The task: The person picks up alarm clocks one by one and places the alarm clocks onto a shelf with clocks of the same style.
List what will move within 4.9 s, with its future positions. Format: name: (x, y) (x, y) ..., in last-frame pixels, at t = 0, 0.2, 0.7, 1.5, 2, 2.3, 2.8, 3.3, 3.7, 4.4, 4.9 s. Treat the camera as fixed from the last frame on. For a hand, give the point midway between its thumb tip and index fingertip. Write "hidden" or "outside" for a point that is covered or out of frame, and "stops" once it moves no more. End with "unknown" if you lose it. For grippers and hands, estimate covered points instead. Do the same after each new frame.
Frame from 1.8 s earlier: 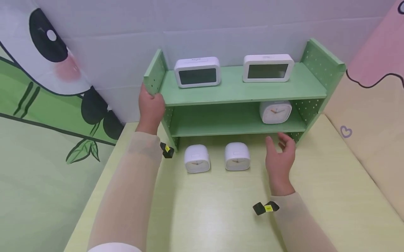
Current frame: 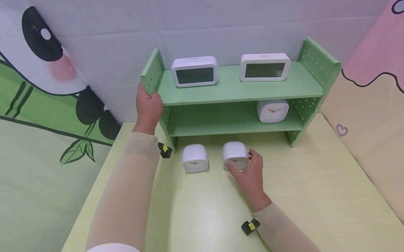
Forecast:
white rounded square analog alarm clock: (235, 155) (235, 155) (235, 155) (235, 154) (237, 152) (239, 153) (239, 148) (241, 139) (239, 127) (234, 115) (232, 113)
right hand: (233, 156) (231, 156) (229, 155) (229, 155) (231, 153) (232, 154) (233, 148) (234, 139) (233, 127) (229, 114) (227, 111)

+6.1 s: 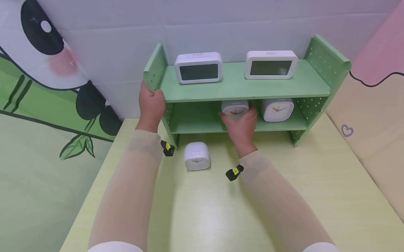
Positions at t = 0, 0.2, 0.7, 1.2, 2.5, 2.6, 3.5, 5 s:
left hand: (151, 82) (152, 82) (152, 83) (151, 82) (146, 102) (147, 111) (178, 154) (191, 156)
right hand: (229, 108) (231, 109) (237, 118) (254, 129) (336, 54) (334, 54) (329, 51) (329, 51)

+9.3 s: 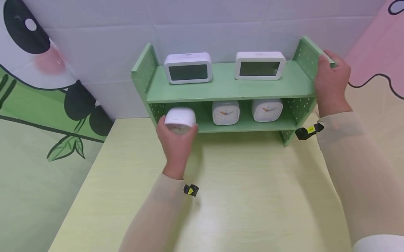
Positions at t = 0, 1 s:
white rounded square analog alarm clock: (181, 121) (184, 113)
left hand: (176, 120) (179, 112)

